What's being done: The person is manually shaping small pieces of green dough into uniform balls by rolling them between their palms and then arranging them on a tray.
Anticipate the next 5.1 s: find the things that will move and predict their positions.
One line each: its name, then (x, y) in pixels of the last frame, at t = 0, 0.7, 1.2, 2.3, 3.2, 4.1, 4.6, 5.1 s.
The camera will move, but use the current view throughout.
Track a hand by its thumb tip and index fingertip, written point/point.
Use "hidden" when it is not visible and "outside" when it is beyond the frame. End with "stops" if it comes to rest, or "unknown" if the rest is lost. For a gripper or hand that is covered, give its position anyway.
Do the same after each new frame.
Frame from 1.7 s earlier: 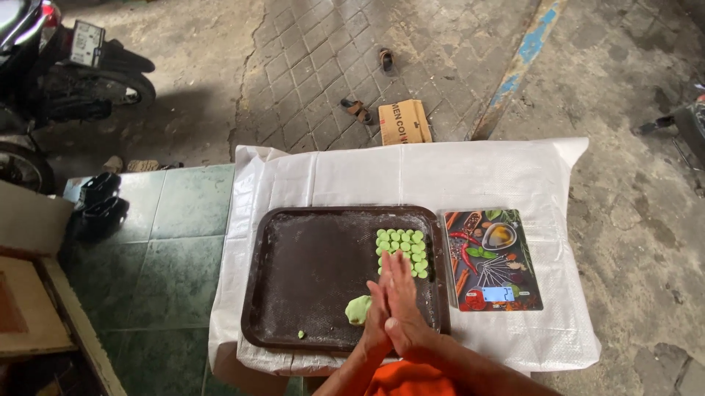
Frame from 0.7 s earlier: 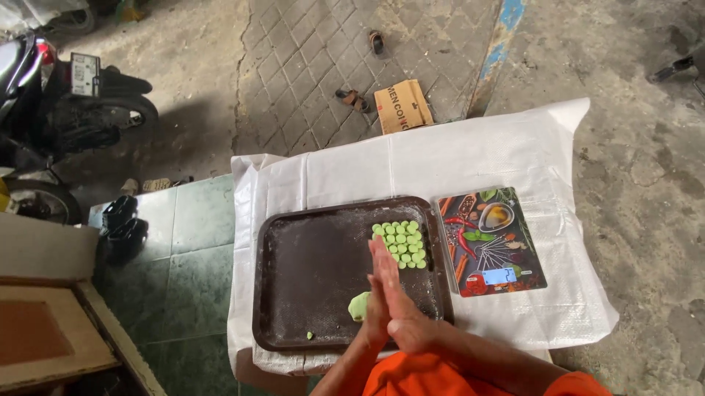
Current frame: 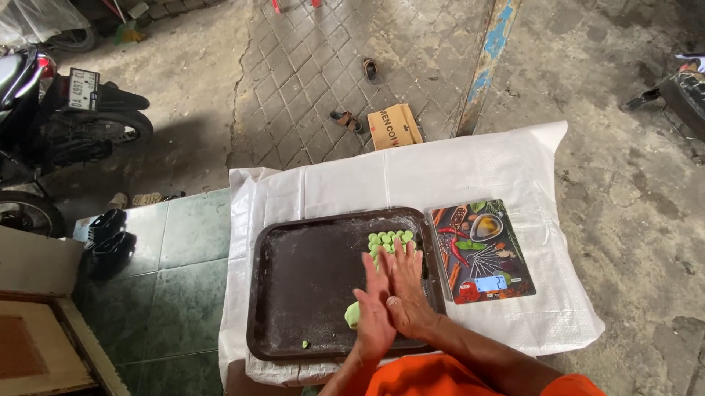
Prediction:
left hand: (358, 290)/(369, 253) (355, 305)/(364, 268) (365, 305)/(381, 268) (356, 301)/(373, 261) (349, 300)/(365, 257) (354, 295)/(367, 256) (349, 295)/(368, 256) (347, 299)/(362, 255)
right hand: (393, 295)/(390, 253) (362, 334)/(361, 277) (385, 328)/(378, 268) (384, 309)/(379, 264) (378, 307)/(375, 261) (386, 303)/(382, 260) stops

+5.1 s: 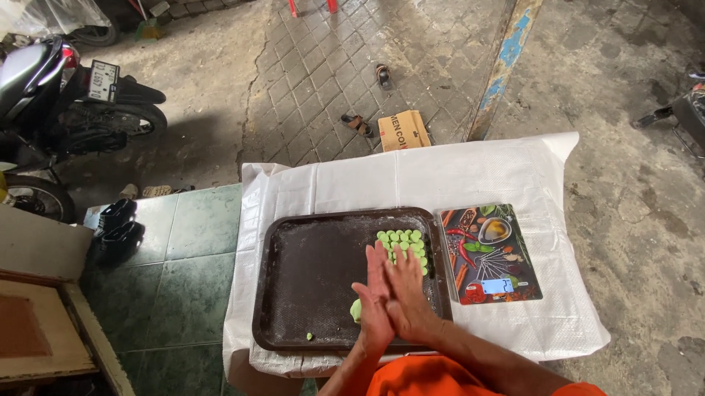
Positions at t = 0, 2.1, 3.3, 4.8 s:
left hand: (355, 287)/(370, 247) (366, 283)/(384, 255) (367, 275)/(394, 258) (358, 293)/(378, 255)
right hand: (390, 292)/(387, 251) (381, 291)/(388, 250) (378, 303)/(376, 258) (388, 292)/(386, 250)

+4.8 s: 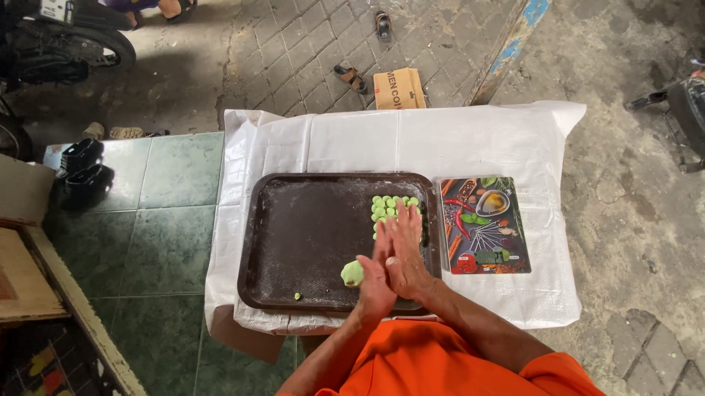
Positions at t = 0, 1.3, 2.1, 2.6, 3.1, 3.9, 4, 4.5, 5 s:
left hand: (356, 258)/(378, 221) (366, 251)/(388, 221) (388, 273)/(391, 233) (375, 252)/(386, 215) (374, 258)/(386, 220) (376, 276)/(381, 239) (368, 252)/(386, 227) (360, 247)/(386, 214) (358, 259)/(372, 222)
right hand: (387, 259)/(389, 216) (396, 251)/(398, 210) (397, 267)/(398, 221) (389, 258)/(388, 214) (392, 266)/(394, 218) (385, 275)/(385, 224) (390, 265)/(390, 216) (389, 256)/(389, 214) (388, 253)/(390, 210)

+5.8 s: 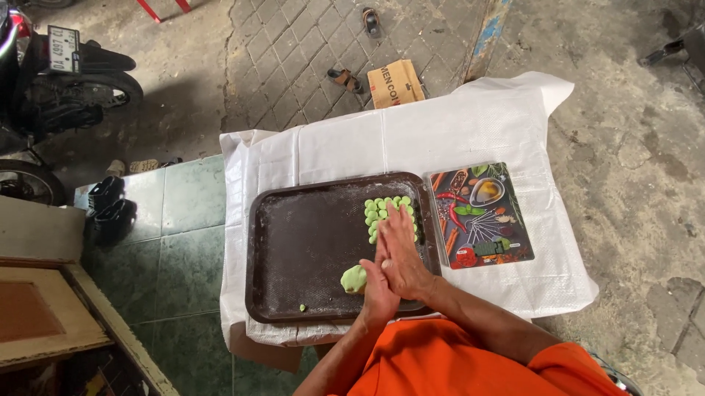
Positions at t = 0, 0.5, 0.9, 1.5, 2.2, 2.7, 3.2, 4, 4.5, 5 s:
left hand: (359, 258)/(379, 229) (338, 273)/(348, 223) (349, 272)/(366, 227) (333, 267)/(357, 225) (370, 258)/(370, 221) (365, 282)/(367, 236) (358, 260)/(380, 226) (375, 269)/(365, 226) (365, 260)/(368, 237) (371, 241)/(363, 240)
right hand: (384, 262)/(379, 222) (382, 257)/(378, 214) (381, 261)/(375, 222) (372, 270)/(364, 231) (373, 272)/(367, 225) (382, 285)/(369, 236) (384, 268)/(378, 224) (373, 263)/(368, 222) (365, 262)/(372, 218) (365, 265)/(365, 226)

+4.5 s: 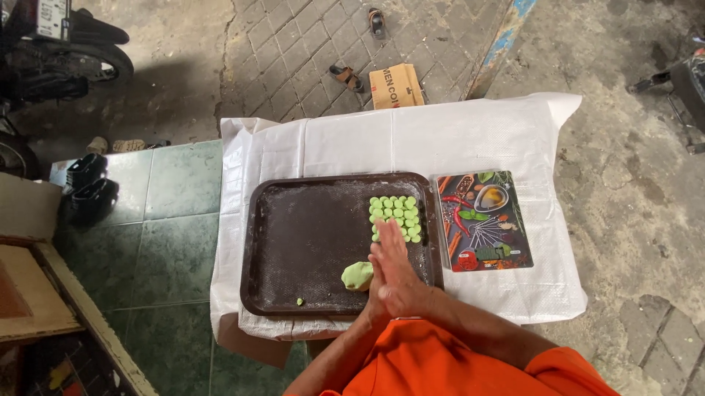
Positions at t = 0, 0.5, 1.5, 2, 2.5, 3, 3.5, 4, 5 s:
left hand: (375, 257)/(381, 234) (381, 239)/(378, 237) (372, 267)/(377, 230) (365, 261)/(393, 231) (364, 262)/(386, 228) (355, 259)/(374, 224) (355, 265)/(364, 218) (347, 259)/(365, 217) (344, 254)/(368, 212)
right hand: (375, 260)/(384, 216) (376, 262)/(380, 223) (384, 268)/(377, 229) (388, 273)/(380, 227) (377, 258)/(381, 216) (384, 262)/(380, 217) stops

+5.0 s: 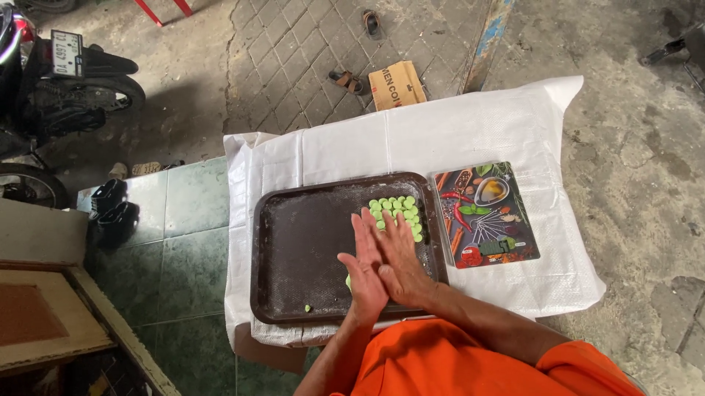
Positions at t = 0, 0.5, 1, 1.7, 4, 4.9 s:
left hand: (336, 257)/(359, 213) (376, 291)/(366, 247) (348, 270)/(356, 225) (347, 298)/(345, 257) (355, 256)/(357, 237) (365, 283)/(359, 243)
right hand: (378, 259)/(374, 220) (376, 280)/(366, 233) (372, 279)/(362, 237) (372, 266)/(367, 227) (364, 263)/(364, 226) (374, 269)/(366, 227)

